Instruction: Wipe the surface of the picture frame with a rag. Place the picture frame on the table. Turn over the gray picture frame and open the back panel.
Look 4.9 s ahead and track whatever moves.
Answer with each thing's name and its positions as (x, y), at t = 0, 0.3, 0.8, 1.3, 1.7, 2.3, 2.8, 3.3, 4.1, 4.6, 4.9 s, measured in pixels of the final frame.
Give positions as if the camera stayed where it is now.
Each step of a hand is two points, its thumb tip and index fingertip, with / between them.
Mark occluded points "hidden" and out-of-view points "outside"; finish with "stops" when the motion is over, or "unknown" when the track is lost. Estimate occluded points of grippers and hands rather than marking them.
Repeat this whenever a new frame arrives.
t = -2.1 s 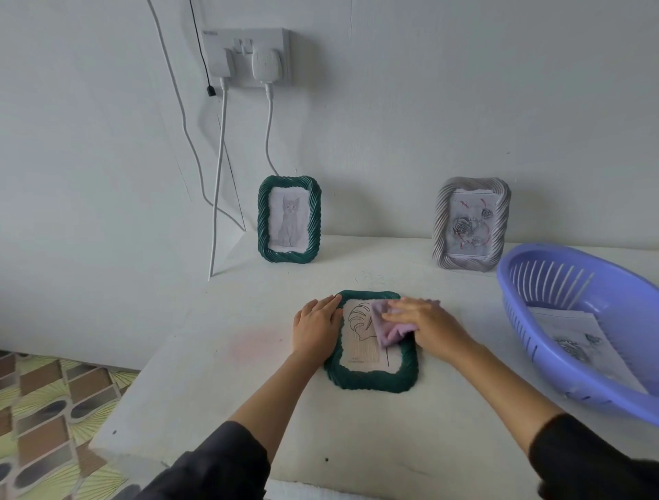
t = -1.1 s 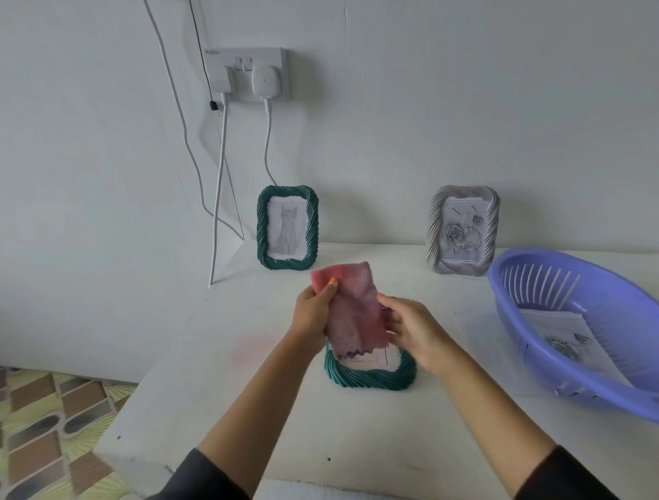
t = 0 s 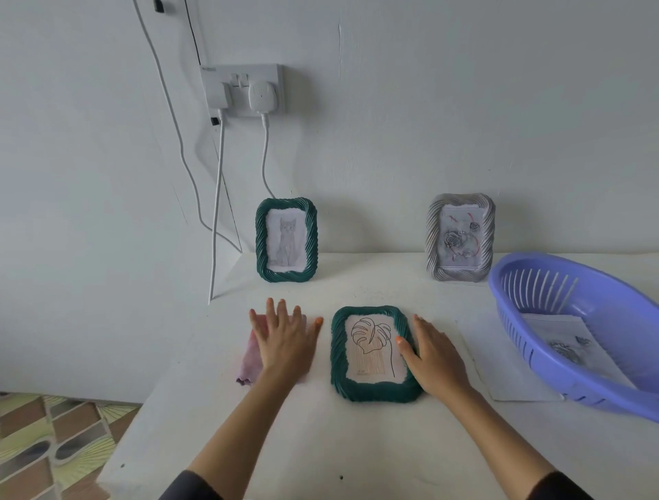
pink tie-dye rag: (253, 356) (264, 344) stops
green frame with leaf drawing: (375, 353) (375, 354) (373, 275) (369, 235) stops
gray picture frame: (460, 237) (460, 237) (460, 237) (460, 237) (460, 237) (460, 237) (457, 237) (453, 242) (408, 268) (406, 334) (389, 338)
brown cardboard back panel: hidden hidden hidden hidden hidden hidden hidden hidden hidden (434, 325) (393, 339)
flower drawing paper: (460, 237) (460, 237) (460, 237) (460, 237) (460, 237) (460, 237) (457, 237) (454, 242) (408, 265) hidden hidden
left hand: (318, 316)/(296, 303) (348, 338)/(332, 343) (353, 273)/(339, 260) (353, 241)/(340, 230) (351, 245)/(340, 234) (342, 252)/(328, 240) (421, 231)/(411, 212) (432, 248)/(428, 217) (374, 281)/(373, 242) (405, 308)/(401, 294) (360, 328)/(376, 327)
right hand: (401, 335)/(414, 317) (399, 346)/(415, 357) (391, 286)/(390, 274) (385, 247)/(390, 239) (382, 253)/(387, 246) (389, 267)/(395, 257) (466, 211)/(463, 200) (489, 239)/(490, 203) (444, 256)/(441, 218) (387, 293)/(391, 274) (388, 293)/(381, 284)

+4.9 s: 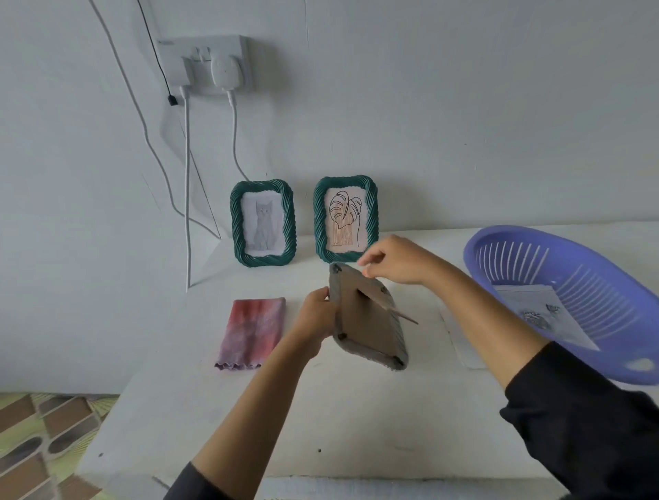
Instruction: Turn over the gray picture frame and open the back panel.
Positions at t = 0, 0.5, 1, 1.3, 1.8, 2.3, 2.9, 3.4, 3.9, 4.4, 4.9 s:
gray picture frame: (368, 316) (378, 331) (376, 333) (373, 336) (373, 334) (376, 329) stops
brown cardboard back panel: (369, 316) (395, 328) (401, 313) (399, 307) (399, 306) (387, 347) (389, 366) (403, 348) (414, 338) (368, 346) (296, 351)
left hand: (337, 308)/(352, 306) (334, 321)/(342, 320) (345, 294)/(346, 291) (345, 289)/(345, 290) (345, 289)/(343, 287) (353, 370)/(353, 349) (352, 378)/(354, 367) (348, 328)/(346, 326) (353, 312)/(352, 307) (293, 315)/(293, 301) (260, 325)/(271, 310)
right hand: (362, 272)/(356, 264) (377, 337)/(376, 313) (401, 291)/(392, 289) (397, 290)/(394, 293) (395, 288)/(389, 285) (405, 359)/(403, 345) (404, 377)/(410, 378) (410, 330)/(407, 317) stops

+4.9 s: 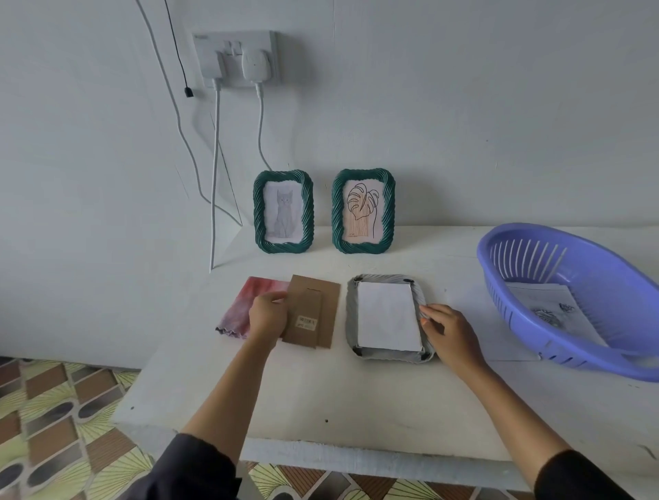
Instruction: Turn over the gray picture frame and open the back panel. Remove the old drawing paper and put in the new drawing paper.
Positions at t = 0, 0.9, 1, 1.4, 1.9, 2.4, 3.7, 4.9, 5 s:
pink tie-dye rag: (243, 305) (259, 297) (259, 297) (254, 311) stops
flower drawing paper: (388, 315) (388, 315) (388, 315) (386, 316) (388, 314) (387, 316) (366, 255) (488, 325) (494, 330)
left hand: (277, 306)/(287, 293) (266, 301)/(251, 289) (269, 299)/(256, 288) (361, 311)/(351, 309) (365, 312)/(353, 301) (367, 313)/(357, 315) (346, 270)/(346, 261) (474, 314)/(457, 313) (475, 296)/(448, 294)
right hand: (424, 320)/(420, 308) (399, 319)/(415, 317) (397, 321)/(415, 316) (398, 321)/(413, 315) (399, 320)/(415, 315) (399, 320)/(417, 312) (437, 289)/(433, 276) (512, 286)/(519, 271) (548, 285)/(572, 287)

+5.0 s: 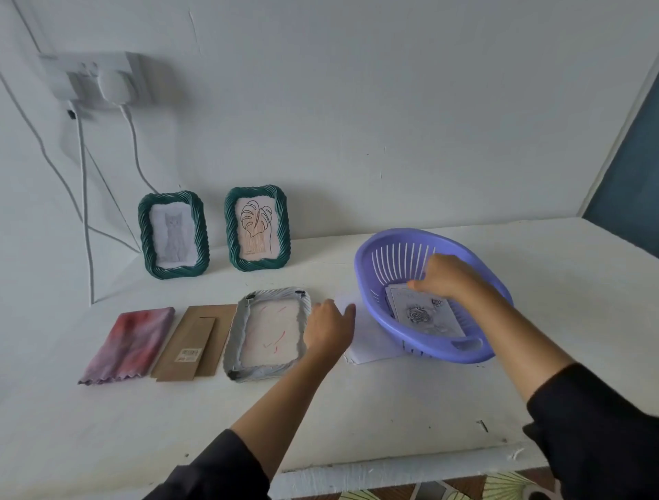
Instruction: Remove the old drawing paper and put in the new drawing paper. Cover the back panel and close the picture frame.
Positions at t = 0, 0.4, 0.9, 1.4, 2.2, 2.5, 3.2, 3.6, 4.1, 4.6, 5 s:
brown cardboard back panel: (195, 341) (195, 341) (195, 341) (195, 341) (195, 341) (195, 341) (205, 340) (199, 339) (207, 305) (268, 320) (272, 322)
rose sketch paper: (422, 311) (419, 310) (432, 293) (306, 285) (275, 333) (274, 332) (271, 331) (269, 330) (267, 332) (268, 359) (268, 359)
left hand: (349, 301)/(332, 301) (377, 283)/(359, 264) (370, 263)/(354, 255) (286, 276)/(292, 284) (254, 333)/(249, 315) (249, 328)/(248, 313) (210, 330)/(187, 315) (208, 323)/(188, 308) (202, 291)/(190, 274) (266, 306)/(249, 299) (269, 308)/(254, 302)
right hand: (407, 284)/(427, 283) (427, 327)/(450, 304) (441, 277)/(452, 274) (294, 270)/(299, 268) (290, 333)/(296, 317) (286, 333)/(292, 317) (285, 331)/(291, 317) (285, 331)/(291, 315) (283, 328)/(289, 314) (291, 316)/(294, 302) (294, 314)/(288, 306)

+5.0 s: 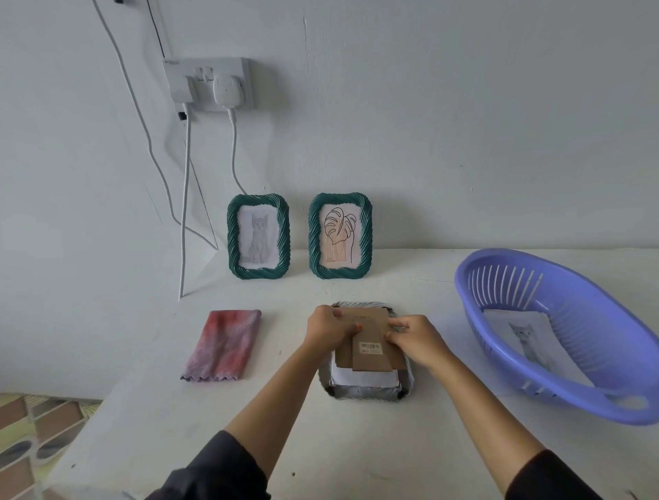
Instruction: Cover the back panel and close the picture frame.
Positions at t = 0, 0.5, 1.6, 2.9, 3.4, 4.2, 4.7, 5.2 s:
brown cardboard back panel: (368, 339) (368, 343) (364, 350) (362, 347) (362, 347) (362, 347) (363, 349) (363, 353)
left hand: (359, 322)/(339, 313) (359, 326)/(347, 327) (358, 331)/(339, 329) (338, 386)/(341, 380) (341, 381)/(336, 379) (335, 345)/(329, 328) (330, 310)/(328, 306) (335, 312)/(337, 303)
right hand: (388, 333)/(379, 323) (386, 336)/(382, 324) (377, 327)/(386, 331) (391, 387)/(399, 384) (394, 378)/(409, 388) (380, 341)/(385, 320) (386, 313)/(386, 304) (383, 309)/(378, 303)

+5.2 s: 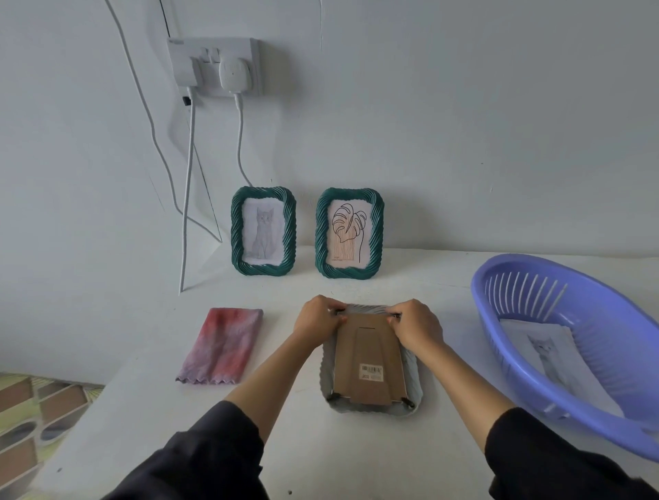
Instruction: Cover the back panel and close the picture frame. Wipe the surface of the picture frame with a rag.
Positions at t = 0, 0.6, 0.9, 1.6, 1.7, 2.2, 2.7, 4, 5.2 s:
pink tie-dye rag: (221, 345) (221, 345) (221, 345) (221, 345) (221, 345) (221, 345) (221, 345) (353, 311) (372, 351)
gray picture frame: (370, 359) (370, 361) (371, 359) (391, 345) (370, 348) (344, 359) (348, 366) (345, 374) (347, 366)
brown cardboard back panel: (369, 358) (369, 358) (370, 357) (389, 340) (371, 344) hidden hidden hidden hidden
rose sketch paper: hidden hidden hidden hidden hidden (343, 353) (348, 360) (348, 376) (341, 360)
left hand: (340, 315)/(343, 305) (345, 316)/(344, 310) (331, 312)/(330, 305) (358, 283)/(363, 282) (348, 269)/(358, 273) (316, 322)/(319, 313) (313, 332)/(312, 322) (321, 267)/(336, 278) (315, 328)/(315, 311)
right hand: (392, 314)/(387, 307) (399, 317)/(393, 322) (400, 313)/(396, 302) (397, 284)/(399, 285) (359, 280)/(356, 274) (380, 335)/(382, 315) (380, 343)/(384, 319) (347, 307)/(351, 295) (393, 346)/(363, 340)

